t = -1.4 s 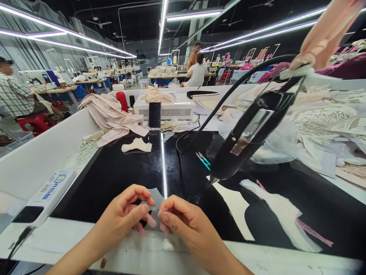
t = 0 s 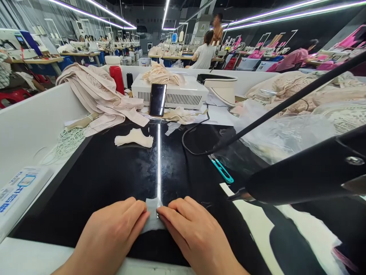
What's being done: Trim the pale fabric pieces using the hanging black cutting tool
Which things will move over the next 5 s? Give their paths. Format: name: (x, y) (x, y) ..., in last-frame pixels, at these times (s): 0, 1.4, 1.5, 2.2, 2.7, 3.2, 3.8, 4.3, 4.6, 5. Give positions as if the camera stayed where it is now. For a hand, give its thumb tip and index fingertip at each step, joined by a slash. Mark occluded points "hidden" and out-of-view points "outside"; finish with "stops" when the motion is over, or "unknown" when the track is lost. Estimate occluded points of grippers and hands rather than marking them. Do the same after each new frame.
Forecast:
black hanging cutting tool: (312, 170) (312, 170) (312, 170) (315, 149) (265, 154) (260, 154) (235, 154) (328, 163) outside (326, 203)
pale translucent fabric piece: (152, 215) (156, 213) (157, 213) (171, 227) (172, 230) (172, 228) (169, 227) stops
left hand: (143, 211)/(141, 222) (159, 229)/(160, 214) (159, 229)/(160, 214) (168, 241)/(170, 227) (166, 242)/(169, 231) (166, 243)/(167, 232) (167, 242)/(166, 230) (170, 257)/(171, 232) (170, 260)/(170, 232) (169, 261)/(170, 236)
right hand: (168, 209)/(159, 213) (172, 217)/(161, 213) (178, 222)/(165, 216) (266, 174)/(260, 132) (197, 185)/(208, 151) (194, 188)/(209, 164) (174, 180)/(192, 158) (253, 204)/(256, 164) unknown

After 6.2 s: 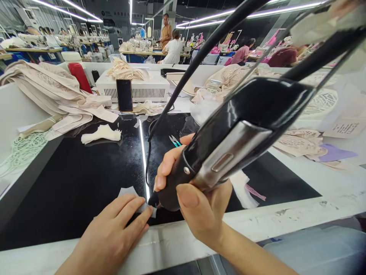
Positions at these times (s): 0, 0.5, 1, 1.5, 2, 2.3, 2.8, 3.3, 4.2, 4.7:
black hanging cutting tool: (232, 141) (227, 148) (238, 155) (201, 139) (104, 133) (132, 136) (176, 174) (176, 184) (94, 132) (85, 136)
pale translucent fabric piece: (133, 201) (132, 200) (132, 201) (128, 203) (122, 207) (127, 202) (125, 202) (128, 202) (116, 205) (115, 206)
left hand: (146, 224)/(152, 214) (144, 223)/(152, 208) (144, 224)/(153, 209) (111, 225)/(116, 199) (105, 216)/(107, 209) (97, 211)/(104, 211) (90, 225)/(103, 211) (92, 228)/(104, 212) (94, 225)/(104, 209) (96, 224)/(105, 209)

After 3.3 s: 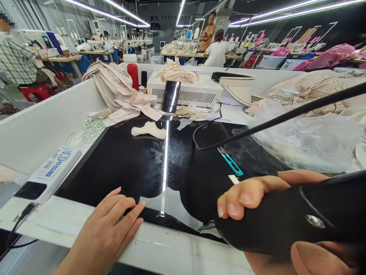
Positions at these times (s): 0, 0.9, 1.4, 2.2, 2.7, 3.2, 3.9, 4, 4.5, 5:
black hanging cutting tool: (300, 218) (210, 133) (200, 135) (202, 145) (293, 177) (335, 148) (255, 136) (252, 137) (251, 150) (239, 161)
pale translucent fabric piece: (170, 204) (160, 203) (159, 203) (155, 204) (171, 203) (174, 198) (174, 202) (172, 202) (166, 207) (158, 211)
left hand: (137, 216)/(146, 204) (141, 214)/(147, 202) (142, 213)/(148, 202) (131, 209)/(143, 203) (141, 213)/(149, 206) (155, 203)/(166, 195) (155, 223)/(174, 188) (155, 224)/(173, 189) (154, 222)/(175, 188) (154, 212)/(173, 191)
right hand: (292, 226)/(281, 175) (160, 159)/(177, 137) (155, 164)/(170, 138) (152, 166)/(166, 145) (236, 205)/(234, 157) (253, 168)/(251, 141) (204, 161)/(211, 137) (201, 163)/(209, 138) (189, 173)/(203, 150) (170, 176)/(187, 165)

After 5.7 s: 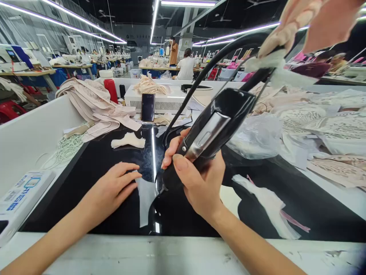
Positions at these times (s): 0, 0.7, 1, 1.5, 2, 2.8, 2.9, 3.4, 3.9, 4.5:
black hanging cutting tool: (209, 136) (208, 146) (204, 148) (201, 153) (214, 149) (234, 144) (231, 142) (215, 146) (222, 151) (220, 146)
pale translucent fabric piece: (146, 195) (146, 201) (146, 203) (146, 205) (146, 204) (158, 198) (158, 198) (157, 207) (156, 206) (158, 199)
left hand: (134, 183)/(142, 177) (149, 233)/(158, 193) (150, 235)/(159, 194) (150, 235)/(160, 195) (151, 225)/(160, 194) (149, 237)/(159, 213) (150, 225)/(160, 214) (154, 213)/(166, 205) (154, 215)/(167, 205) (149, 220)/(165, 203)
right hand: (167, 152)/(186, 138) (164, 164)/(184, 150) (164, 164)/(181, 151) (156, 172)/(175, 160) unknown

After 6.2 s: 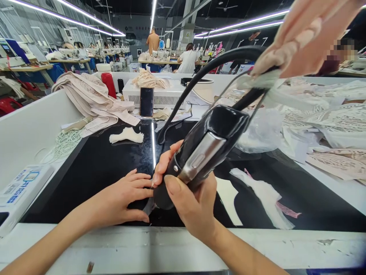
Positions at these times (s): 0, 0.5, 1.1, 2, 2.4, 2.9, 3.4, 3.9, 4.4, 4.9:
black hanging cutting tool: (201, 155) (238, 138) (224, 141) (243, 133) (233, 136) (240, 122) (255, 130) stops
pale translucent fabric piece: (150, 205) (156, 196) (157, 196) (158, 195) (158, 195) (157, 192) (156, 191) (146, 188) (130, 141) (130, 134)
left hand: (149, 221)/(161, 199) (158, 210)/(172, 191) (158, 208)/(172, 189) (167, 200)/(179, 183) (168, 199)/(179, 182) (151, 180)/(153, 180) (152, 180)/(155, 178) (143, 174)/(143, 179) (129, 141)/(128, 138) (129, 132)/(128, 126)
right hand: (157, 174)/(175, 152) (195, 147)/(208, 136) (188, 149)/(204, 143) (200, 144)/(214, 138) (197, 144)/(210, 138) (218, 143)/(250, 114) (162, 176)/(154, 169) (153, 175)/(154, 181) (139, 139)/(136, 143) (134, 131)/(136, 126)

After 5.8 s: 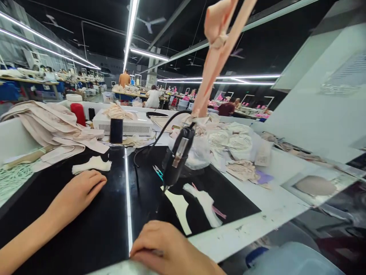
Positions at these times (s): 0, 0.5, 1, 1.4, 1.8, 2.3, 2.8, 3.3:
pale translucent fabric piece: (179, 205) (179, 205) (179, 205) (180, 206) (199, 163) (172, 224) (138, 228) (121, 224)
left hand: (106, 182)/(107, 183) (160, 225)/(163, 230) (169, 225)/(173, 222) (170, 224)/(174, 217) (172, 225)/(176, 218) (154, 201)/(161, 214) (137, 212)/(132, 216) (118, 210)/(109, 218)
right hand: (133, 251)/(128, 255) (183, 217)/(178, 223) (184, 214)/(178, 220) (188, 204)/(185, 211) (208, 160)/(200, 162) (183, 201)/(175, 211) (152, 219)/(148, 212) (139, 220)/(139, 224)

